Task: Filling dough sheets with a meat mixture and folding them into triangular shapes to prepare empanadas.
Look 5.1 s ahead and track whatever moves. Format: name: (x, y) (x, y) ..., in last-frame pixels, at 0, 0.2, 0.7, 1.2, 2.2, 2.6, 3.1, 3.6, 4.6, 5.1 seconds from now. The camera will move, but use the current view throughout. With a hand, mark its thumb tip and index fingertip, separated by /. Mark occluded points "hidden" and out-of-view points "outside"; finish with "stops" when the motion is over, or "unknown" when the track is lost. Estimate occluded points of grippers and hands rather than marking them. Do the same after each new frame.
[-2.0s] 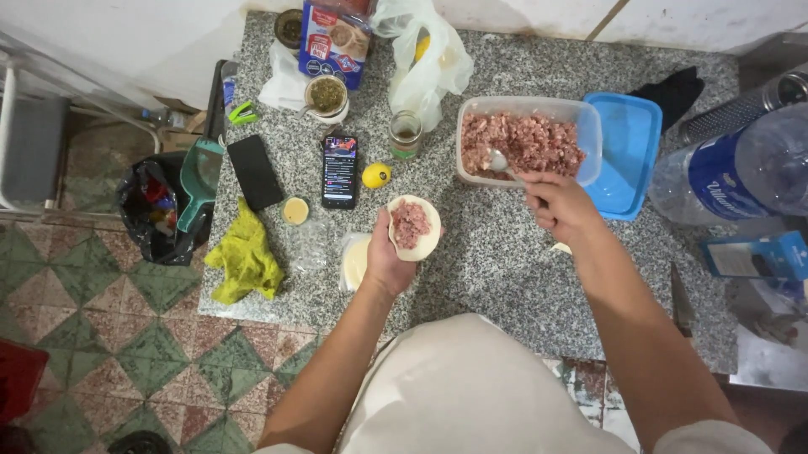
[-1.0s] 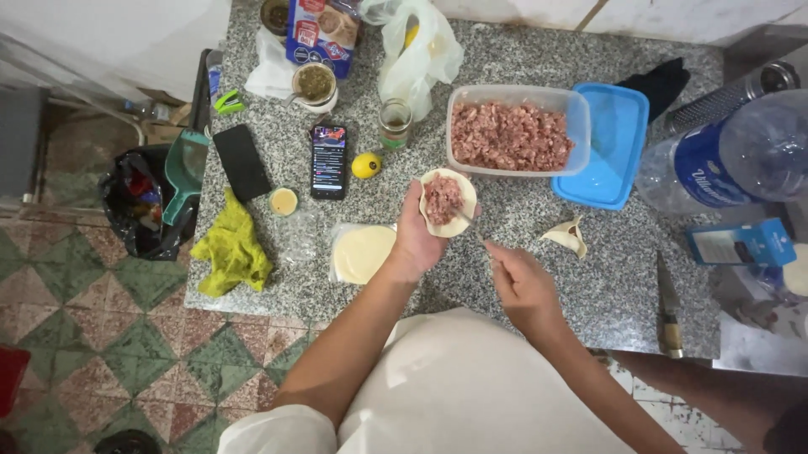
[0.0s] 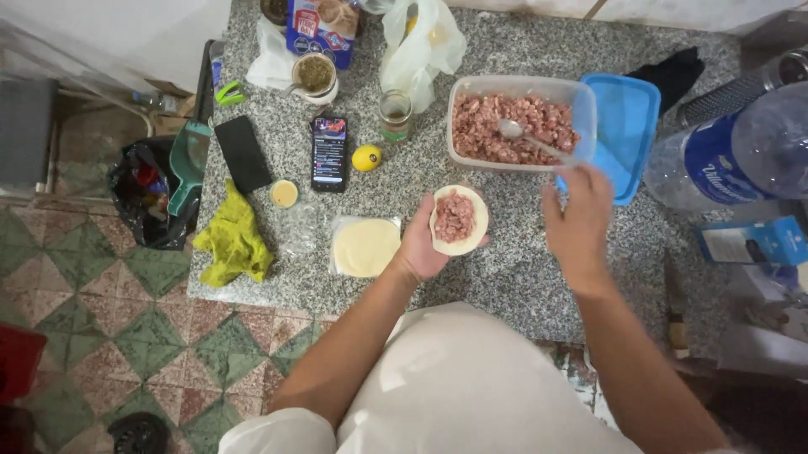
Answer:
dough disc with meat filling (empanada): (457, 219) (470, 231) (477, 237) (480, 231) (474, 238) (471, 246) (475, 254) (476, 256) stops
left hand: (430, 192)/(466, 188) (446, 200)/(483, 202) (472, 225)/(471, 225) (474, 231)/(477, 225) (471, 237)/(470, 214) (460, 232)/(461, 231) (455, 256)/(462, 247) (466, 257)/(462, 255) (472, 254)/(469, 255) (470, 264)/(473, 234)
right hand: (544, 185)/(547, 170) (496, 216)/(489, 220) (491, 235)/(491, 234) (484, 228)/(485, 225) (490, 237)/(486, 226) (490, 246)/(490, 245) (500, 256)/(491, 235) (488, 251)/(486, 248) (488, 253)/(490, 254) (494, 256)/(491, 233)

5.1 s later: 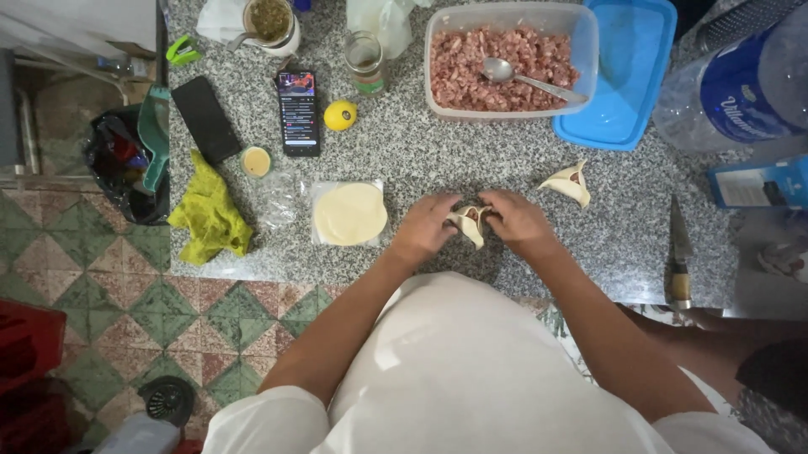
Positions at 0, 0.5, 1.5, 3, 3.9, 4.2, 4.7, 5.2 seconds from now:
dough disc with meat filling (empanada): (470, 222) (471, 222) (471, 221) (525, 166) (517, 166) stops
left hand: (459, 226)/(462, 194) (465, 228)/(470, 193) (465, 225)/(470, 204) (510, 156)/(515, 152) (499, 185)/(490, 186) (384, 279)/(383, 273) (381, 247)/(381, 230) (310, 208)/(318, 207)
right hand: (486, 216)/(481, 192) (478, 221)/(468, 194) (472, 229)/(479, 229) (569, 215)/(575, 204) (590, 216)/(596, 204) (578, 285)/(574, 274) (551, 303)/(551, 290) (516, 326)/(513, 316)

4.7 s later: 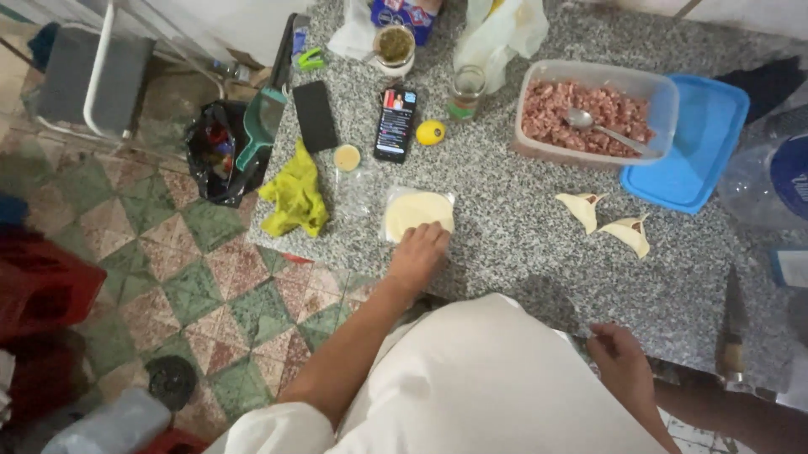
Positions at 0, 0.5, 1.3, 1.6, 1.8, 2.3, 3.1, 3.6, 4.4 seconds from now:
round dough disc: (419, 214) (414, 214) (425, 256) (437, 254) (442, 266) (456, 233) (498, 252) (447, 237) (552, 338)
black smartphone with colourful wallpaper: (314, 116) (314, 116) (314, 116) (314, 116) (314, 116) (314, 116) (314, 116) (314, 116) (306, 100)
clear plastic separator film: hidden (418, 218) (425, 259) (437, 258) (445, 264) (425, 233) (354, 189) stops
left hand: (439, 252)/(443, 236) (389, 200)/(396, 201) (422, 230)/(422, 229) (439, 225)/(439, 224) (453, 249)/(455, 248) (403, 255)/(407, 253) (354, 219)/(353, 215) (435, 212)/(457, 219) (331, 110)/(284, 93)
right hand: (594, 341)/(594, 329) (555, 357)/(551, 348) (440, 230)/(430, 258) (465, 231)/(440, 241) (466, 227)/(440, 240) (470, 226)/(463, 220) (497, 267)/(503, 238) (458, 246)/(456, 214) (564, 351)/(573, 323)

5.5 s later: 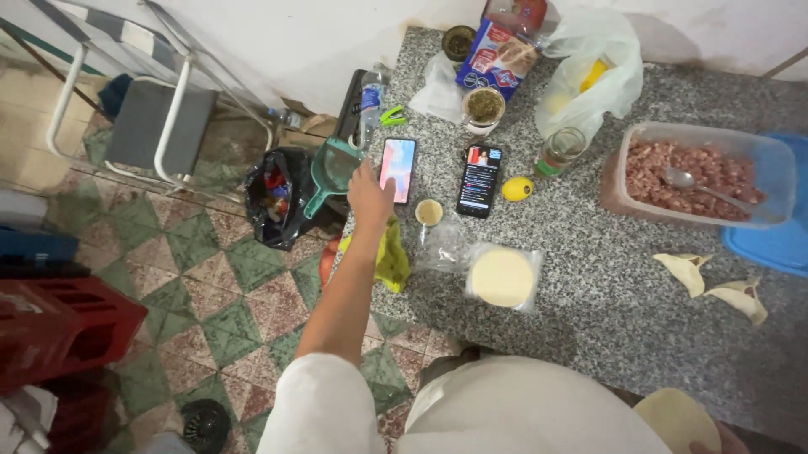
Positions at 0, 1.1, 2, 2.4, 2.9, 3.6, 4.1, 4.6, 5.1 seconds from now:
round dough disc: (677, 421) (660, 398) (667, 407) (668, 403) (661, 404) (665, 410) (668, 407) (665, 405) (659, 399)
left hand: (390, 178)/(364, 161) (375, 214)/(380, 224) (368, 184)/(379, 164) (372, 191)/(391, 181) (365, 195)/(382, 184) (365, 189)/(382, 174) (373, 182)/(381, 166) (373, 167)/(387, 150) (374, 171)/(394, 160)
right hand: (766, 431)/(768, 408) (679, 412)/(674, 393) (682, 419)/(677, 401) (685, 417)/(683, 391) (680, 421)/(679, 391) (679, 419)/(669, 396) (683, 418)/(688, 395) (681, 416)/(668, 392) (677, 412)/(677, 384)

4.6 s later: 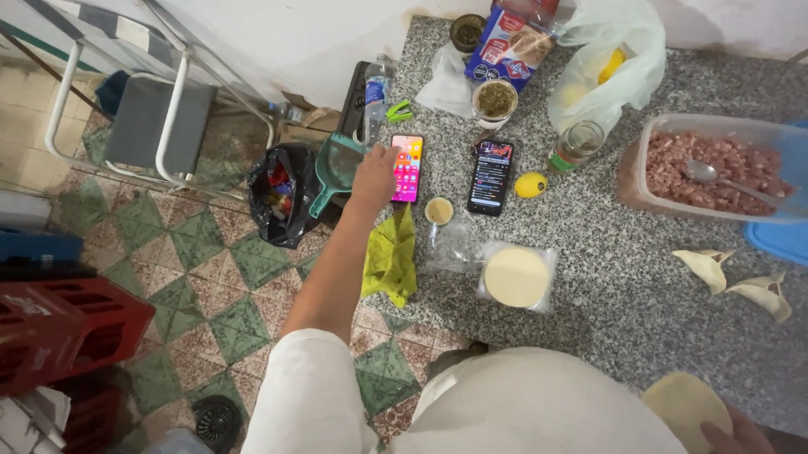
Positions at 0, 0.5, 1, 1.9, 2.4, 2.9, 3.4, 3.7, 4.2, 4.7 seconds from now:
round dough disc: (687, 407) (681, 402) (679, 401) (675, 390) (671, 376) (670, 380) (670, 380) (669, 383) (675, 386) (683, 396)
left hand: (381, 169)/(396, 150) (382, 173)/(402, 160) (380, 171)/(400, 153) (410, 245)/(408, 237) (407, 251)/(405, 247) (404, 253)/(402, 253) (404, 248)/(399, 251) (401, 251)/(401, 250) (381, 220)/(385, 206) (384, 214)/(386, 198)
right hand: (704, 420)/(689, 394) (701, 416)/(700, 387) (698, 400)/(669, 395) (691, 397)/(691, 380) (685, 385)/(681, 365) (687, 390)/(678, 363) (687, 391)/(682, 367) (689, 393)/(678, 368) (697, 403)/(698, 371) (707, 401)/(691, 381)

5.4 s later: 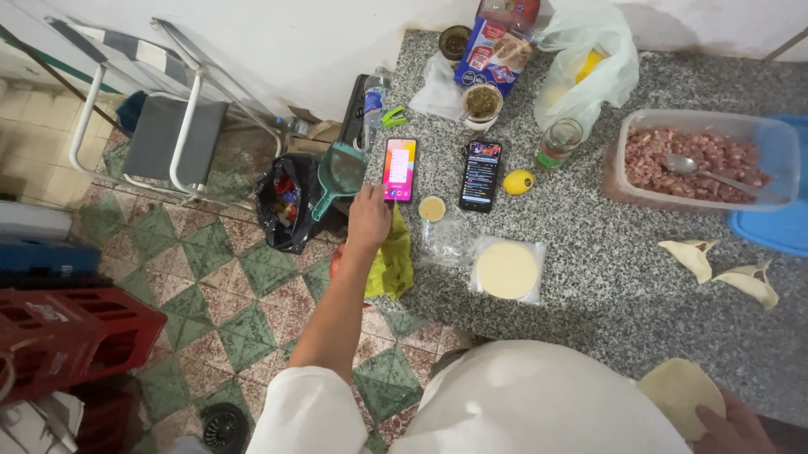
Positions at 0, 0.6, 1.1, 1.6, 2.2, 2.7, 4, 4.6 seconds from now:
metal spoon: (710, 175) (710, 175) (710, 175) (710, 175) (703, 177) (738, 180) (734, 187) (658, 217)
round dough disc: (680, 393) (679, 396) (631, 321) (614, 283) (561, 299) (568, 296) (591, 212) (625, 201)
left hand: (383, 204)/(384, 190) (389, 202)/(388, 189) (562, 269)/(569, 262) (587, 250)/(637, 249) (536, 266)/(564, 258) (540, 269)/(563, 262) (565, 185)/(579, 180) (595, 181)/(626, 173)
right hand: (703, 408)/(702, 378) (699, 410)/(701, 378) (659, 348)/(646, 311) (673, 280)/(666, 245) (747, 194)/(759, 197) (779, 185)/(767, 188) (777, 212)/(765, 195) (704, 276)/(693, 249)

